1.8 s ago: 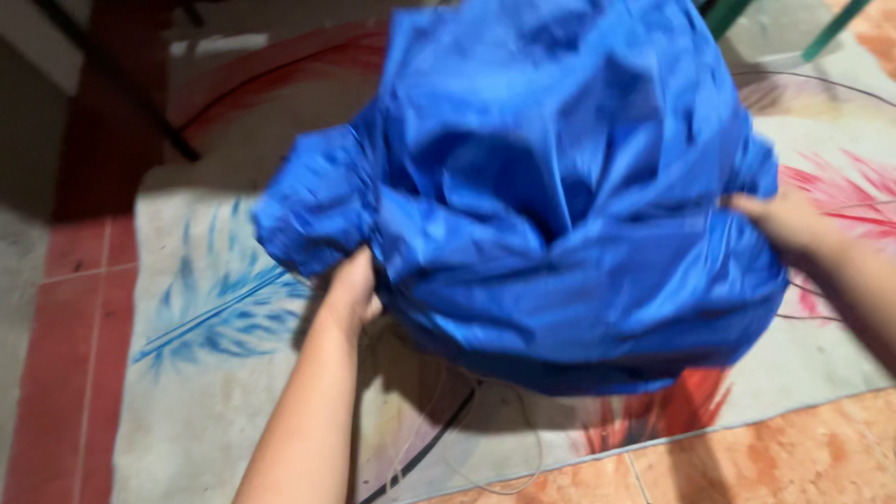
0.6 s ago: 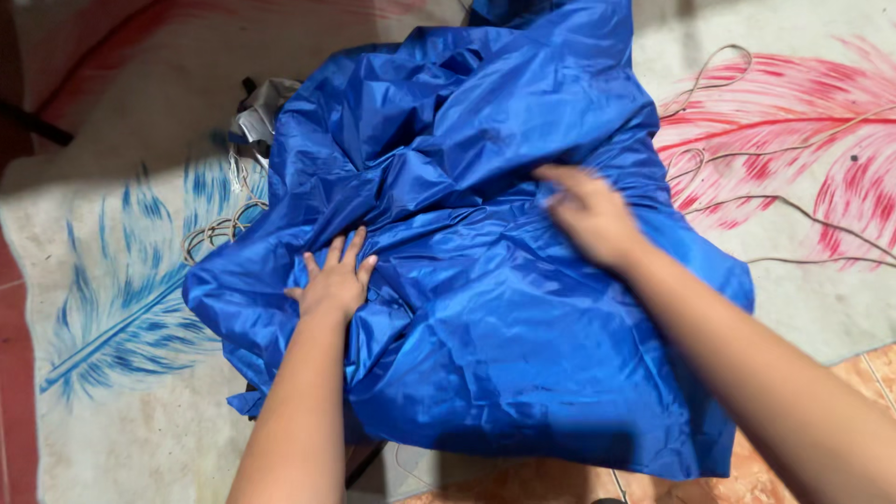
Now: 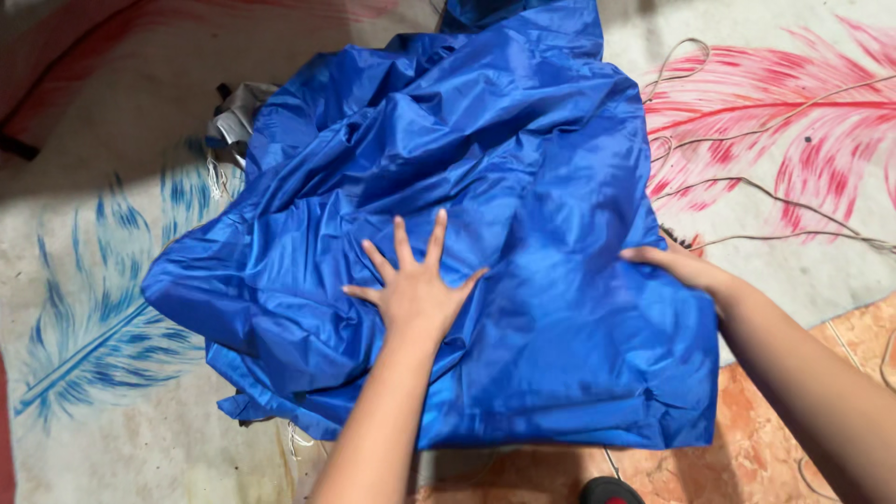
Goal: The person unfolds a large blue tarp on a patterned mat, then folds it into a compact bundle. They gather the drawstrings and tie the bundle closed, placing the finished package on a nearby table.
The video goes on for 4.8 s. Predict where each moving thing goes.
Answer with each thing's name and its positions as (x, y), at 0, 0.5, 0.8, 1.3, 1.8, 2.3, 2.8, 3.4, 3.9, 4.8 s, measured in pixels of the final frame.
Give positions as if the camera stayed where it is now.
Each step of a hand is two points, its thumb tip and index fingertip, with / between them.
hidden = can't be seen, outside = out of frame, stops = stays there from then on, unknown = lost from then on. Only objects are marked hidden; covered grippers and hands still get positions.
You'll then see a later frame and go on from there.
blue tarp with drawstrings: (455, 252) (523, 254) (456, 259) (424, 241) (411, 241) (406, 242) (437, 203) (505, 181) (572, 164) (475, 271)
left hand: (487, 275)/(441, 212) (509, 272)/(479, 227) (468, 276)/(456, 258) (519, 471)/(488, 420) (336, 358)/(307, 327) (315, 362)/(320, 360) (440, 342)/(400, 316) (464, 331)/(417, 288) (416, 340)/(377, 314) (444, 321)/(384, 259)
right hand: (636, 262)/(630, 247) (681, 206)/(718, 124) (491, 239)/(509, 154) (349, 247)/(388, 176) (462, 265)/(432, 228) (411, 439)/(375, 335) (471, 272)/(467, 246) (605, 192)/(610, 142) (699, 185)/(689, 150) (433, 410)/(423, 377)

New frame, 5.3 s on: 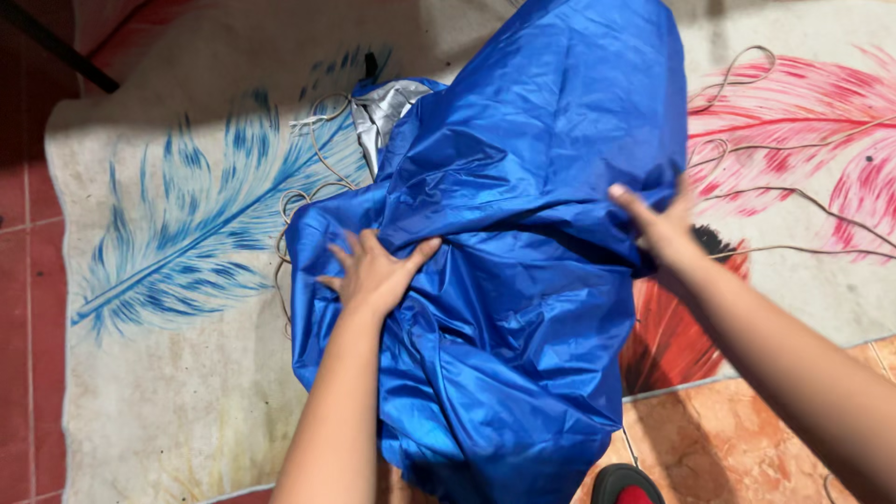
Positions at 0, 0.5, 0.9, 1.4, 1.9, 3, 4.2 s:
blue tarp with drawstrings: (504, 245) (523, 248) (499, 224) (443, 235) (403, 281) (403, 306) (436, 262)
left hand: (438, 247)/(369, 229) (459, 223)/(476, 224) (464, 125)/(482, 125) (468, 190)/(479, 176) (435, 289)/(418, 196) (317, 426)/(328, 345) (350, 339)/(357, 330)
right hand: (618, 191)/(674, 162) (608, 211)/(576, 221) (542, 195)/(506, 197) (449, 323)/(431, 320) (561, 294)/(578, 248) (479, 413)/(454, 399) (464, 275)/(469, 285)

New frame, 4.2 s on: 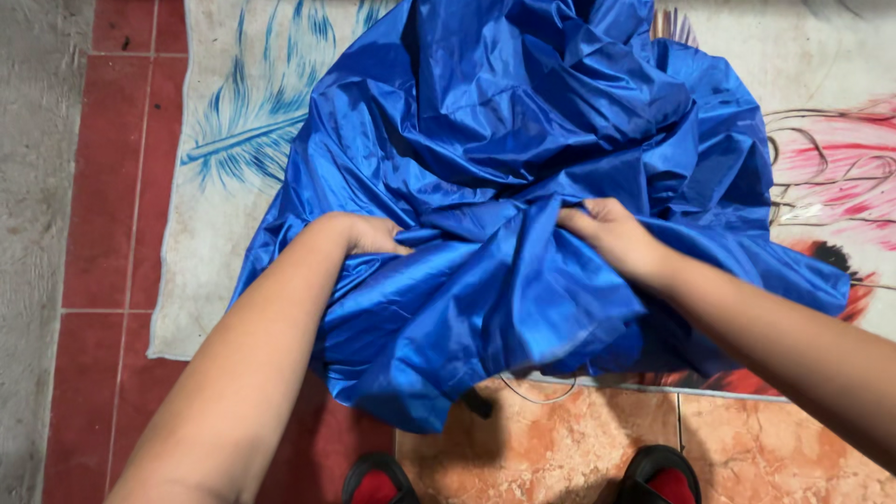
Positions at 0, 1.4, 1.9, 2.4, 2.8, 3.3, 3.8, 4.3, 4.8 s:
blue tarp with drawstrings: (525, 203) (528, 206) (515, 227) (528, 254) (524, 251) (534, 210) (555, 157) (582, 89) (545, 136)
left hand: (418, 260)/(421, 253) (431, 324)/(443, 319) (434, 404)/(440, 408) (400, 326)/(439, 228) (389, 323)/(408, 264) (401, 232)/(417, 213) unknown
right hand: (556, 225)/(556, 237) (553, 341)/(515, 319) (622, 285)/(586, 246) (604, 381)/(577, 330) (584, 394)/(573, 297) (612, 263)/(609, 236) unknown

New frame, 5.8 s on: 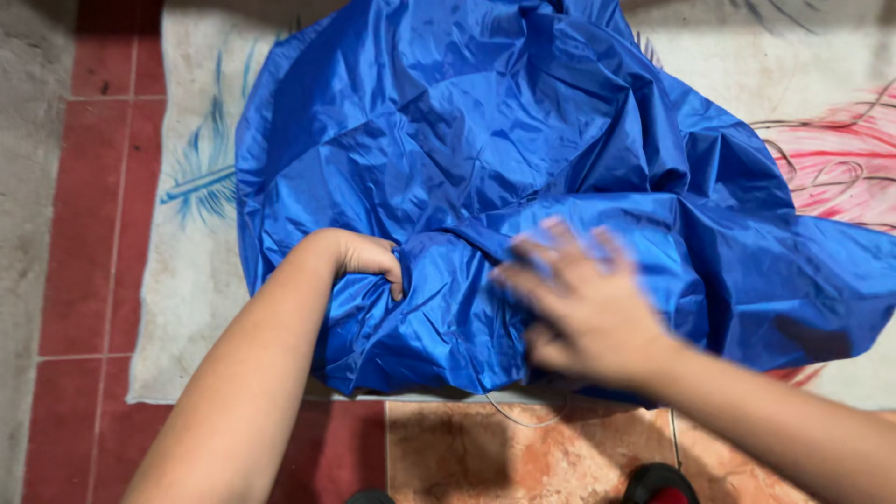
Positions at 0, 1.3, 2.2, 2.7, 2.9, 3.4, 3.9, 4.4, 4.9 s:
blue tarp with drawstrings: (518, 210) (522, 220) (523, 191) (538, 231) (532, 235) (524, 202) (515, 187) (522, 174) (522, 184)
left hand: (398, 297)/(397, 272) (456, 374)/(487, 277) (416, 275)/(452, 241) (418, 293)/(444, 212) (459, 355)/(513, 226) (444, 275)/(510, 196) (480, 316)/(531, 266) (499, 261)/(524, 231) (480, 290)/(517, 285)
right hand: (544, 330)/(512, 270) (582, 352)/(551, 277) (570, 296)/(528, 255) (600, 310)/(557, 266) (614, 289)/(573, 271) (601, 192)/(588, 155) (549, 272)/(526, 201) (602, 225)/(563, 199) (553, 313)/(518, 261)

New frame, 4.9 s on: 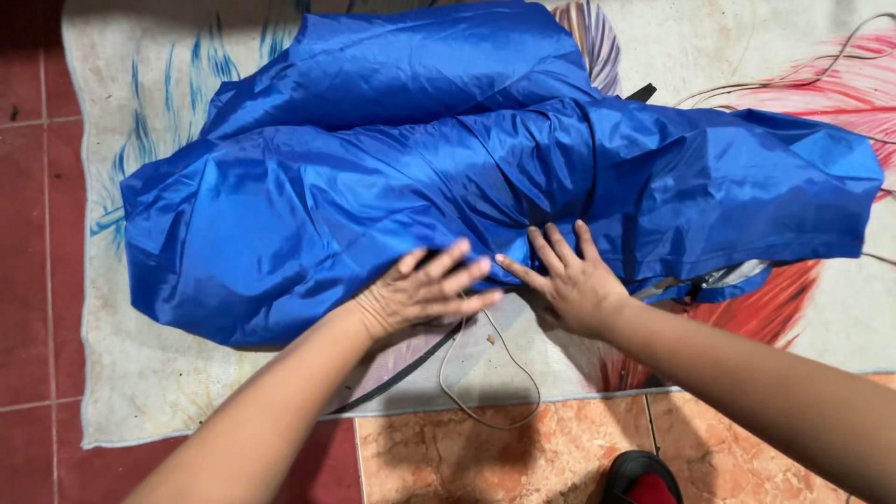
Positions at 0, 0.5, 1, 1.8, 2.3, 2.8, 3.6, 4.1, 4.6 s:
blue tarp with drawstrings: (490, 175) (495, 169) (483, 219) (488, 224) (446, 216) (461, 213) (466, 230) (472, 185) (558, 37)
left hand: (457, 292)/(493, 288) (429, 227)/(446, 212) (446, 213)/(459, 143) (454, 228)/(465, 154) (459, 217)/(482, 154) (449, 208)/(482, 136) (426, 301)/(431, 271) (416, 211)/(423, 63) (426, 49)/outside
right hand: (536, 306)/(494, 256) (547, 239)/(505, 208) (576, 213)/(547, 189) (566, 309)/(560, 182) (625, 227)/(686, 118) (716, 177)/(745, 121) (530, 218)/(523, 124) (551, 161)/(557, 120) outside

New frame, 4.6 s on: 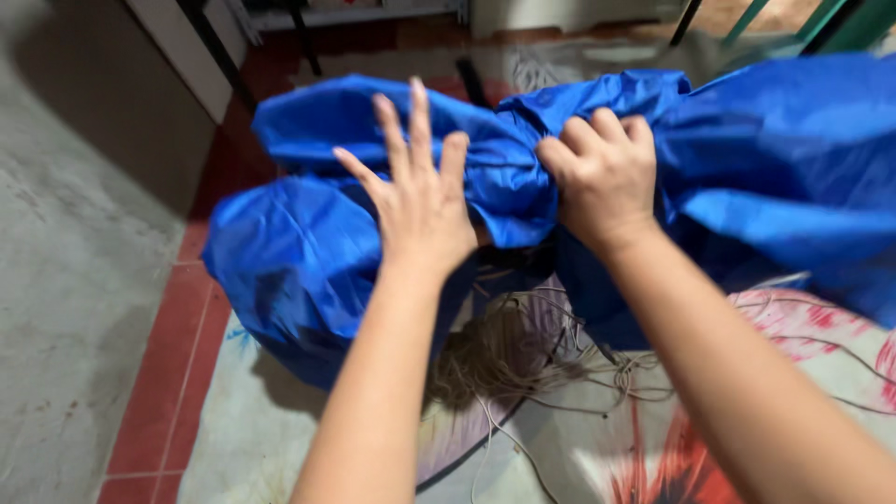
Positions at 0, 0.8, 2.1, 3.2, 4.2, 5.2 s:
blue tarp with drawstrings: (532, 203) (480, 169) (506, 236) (469, 252) (438, 281) (456, 258)
left hand: (469, 208)/(461, 127) (404, 122)/(388, 87) (381, 185)/(395, 177) (345, 253)/(345, 227) (402, 365)/(435, 308) (390, 387)/(393, 291)
right hand: (553, 164)/(550, 161) (513, 225)/(552, 104) (567, 214)/(549, 174) (530, 281)/(522, 237) (454, 281)/(455, 223) (472, 326)/(451, 310)

